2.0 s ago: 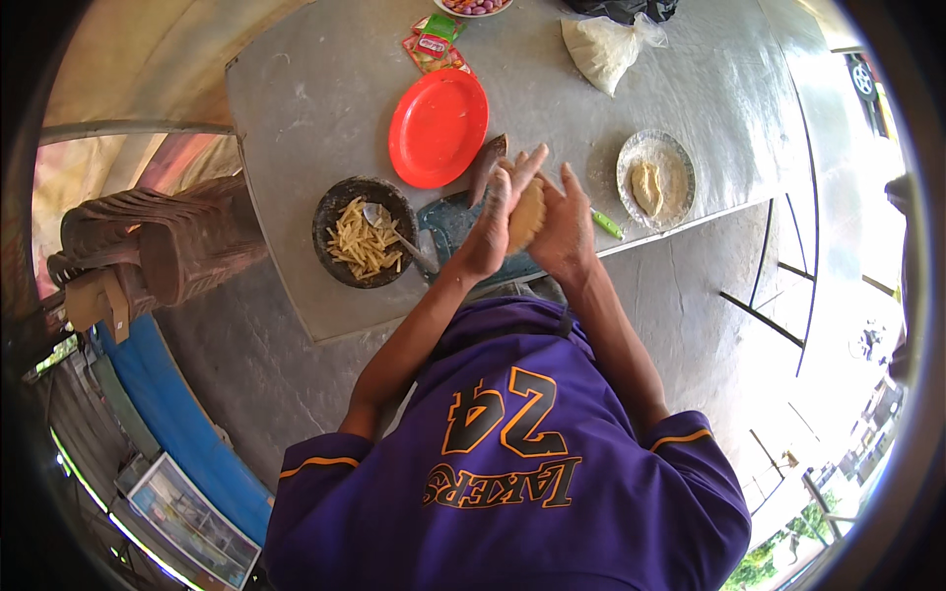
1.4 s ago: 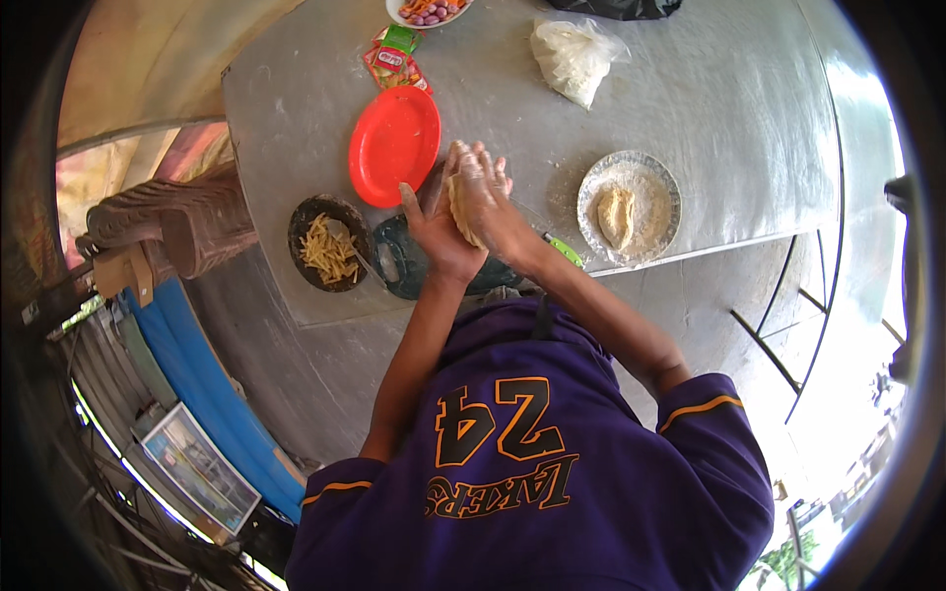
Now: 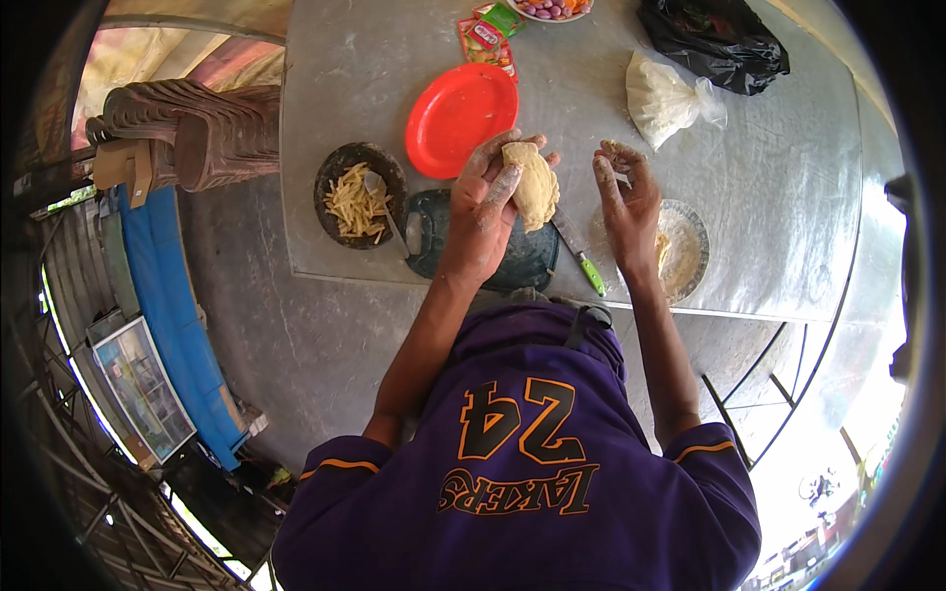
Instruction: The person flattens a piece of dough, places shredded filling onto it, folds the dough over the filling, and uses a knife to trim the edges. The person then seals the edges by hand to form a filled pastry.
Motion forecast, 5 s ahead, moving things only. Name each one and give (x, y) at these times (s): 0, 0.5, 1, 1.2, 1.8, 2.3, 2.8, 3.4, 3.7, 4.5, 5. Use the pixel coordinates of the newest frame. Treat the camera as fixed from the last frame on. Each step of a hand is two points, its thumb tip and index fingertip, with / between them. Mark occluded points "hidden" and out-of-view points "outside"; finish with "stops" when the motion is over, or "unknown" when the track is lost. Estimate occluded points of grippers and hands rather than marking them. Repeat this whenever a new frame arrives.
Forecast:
pale yellow dough piece: (534, 186) (513, 212) (479, 232) (464, 237) (451, 233) (456, 227) (441, 211) (429, 209) (459, 205) (473, 223) (457, 220)
left hand: (515, 167)/(516, 129) (506, 203)/(507, 159) (482, 230)/(485, 178) (463, 239)/(472, 185) (431, 214)/(458, 190) (436, 203)/(463, 187) (410, 182)/(446, 176) (414, 181)/(442, 181) (436, 186)/(461, 175) (465, 224)/(475, 196) (457, 220)/(467, 197)
right hand: (596, 163)/(603, 147) (525, 203)/(548, 161) (488, 235)/(508, 204) (474, 239)/(492, 216) (457, 215)/(489, 179) (466, 215)/(483, 189) (440, 245)/(458, 217) (472, 223)/(475, 231) (508, 214)/(506, 233) (479, 218)/(510, 185) (468, 224)/(487, 191)

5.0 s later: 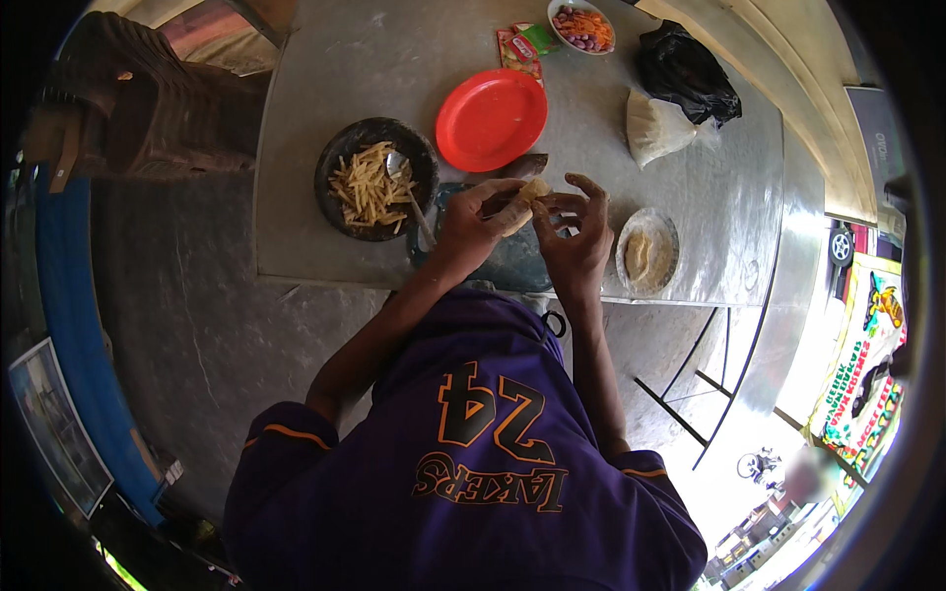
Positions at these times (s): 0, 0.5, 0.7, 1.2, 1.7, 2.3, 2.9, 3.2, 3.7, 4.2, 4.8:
pale yellow dough piece: (523, 204) (528, 208) (524, 212) (515, 210) (511, 217) (519, 211) (505, 212) (507, 217) (508, 221) (512, 252) (524, 243)
left hand: (525, 204)/(526, 185) (524, 206)/(526, 190) (523, 204)/(526, 188) (511, 190)/(518, 182) (510, 192)/(515, 187) (523, 206)/(521, 188) (507, 194)/(513, 184) (508, 197)/(513, 187) (511, 213)/(519, 195) (519, 243)/(519, 225) (527, 230)/(529, 211)
right hand: (538, 208)/(569, 176) (529, 212)/(564, 192) (533, 209)/(575, 185) (542, 214)/(561, 187) (526, 210)/(545, 186) (534, 215)/(558, 195) (542, 213)/(550, 191) (521, 214)/(525, 204) (533, 225)/(522, 215) (538, 237)/(525, 226) (559, 233)/(539, 221)

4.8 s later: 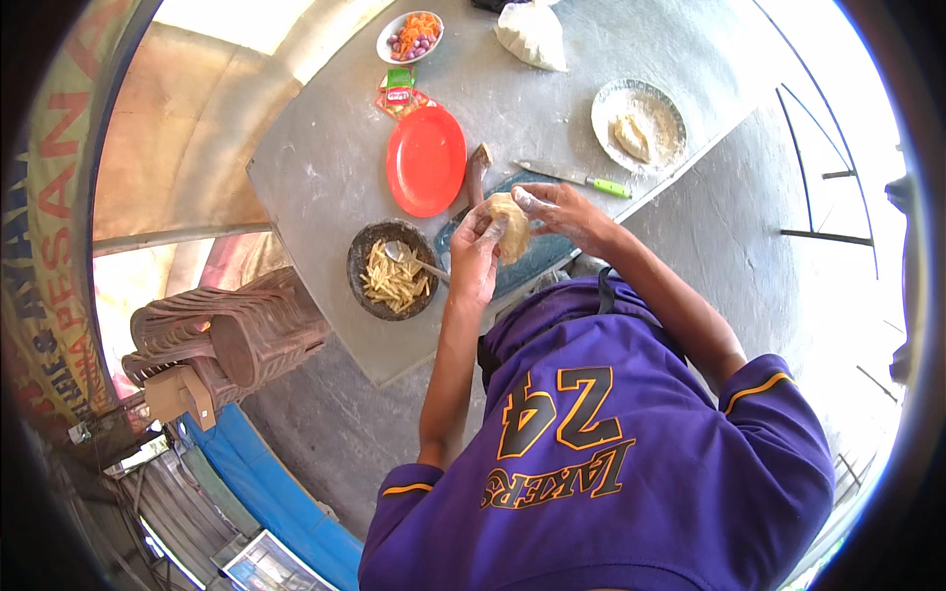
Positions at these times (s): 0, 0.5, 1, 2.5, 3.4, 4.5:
pale yellow dough piece: (508, 228) (513, 160) (519, 137) (565, 208) (574, 214) (561, 210)
left hand: (501, 217)/(496, 200) (486, 169)/(488, 154) (499, 150)/(494, 133) (556, 202)/(555, 195) (561, 210)/(561, 204) (549, 203)/(550, 195)
right hand: (515, 199)/(508, 200) (538, 157)/(528, 153) (548, 130)/(532, 129) (568, 190)/(570, 203) (566, 187)/(568, 210) (568, 189)/(558, 191)

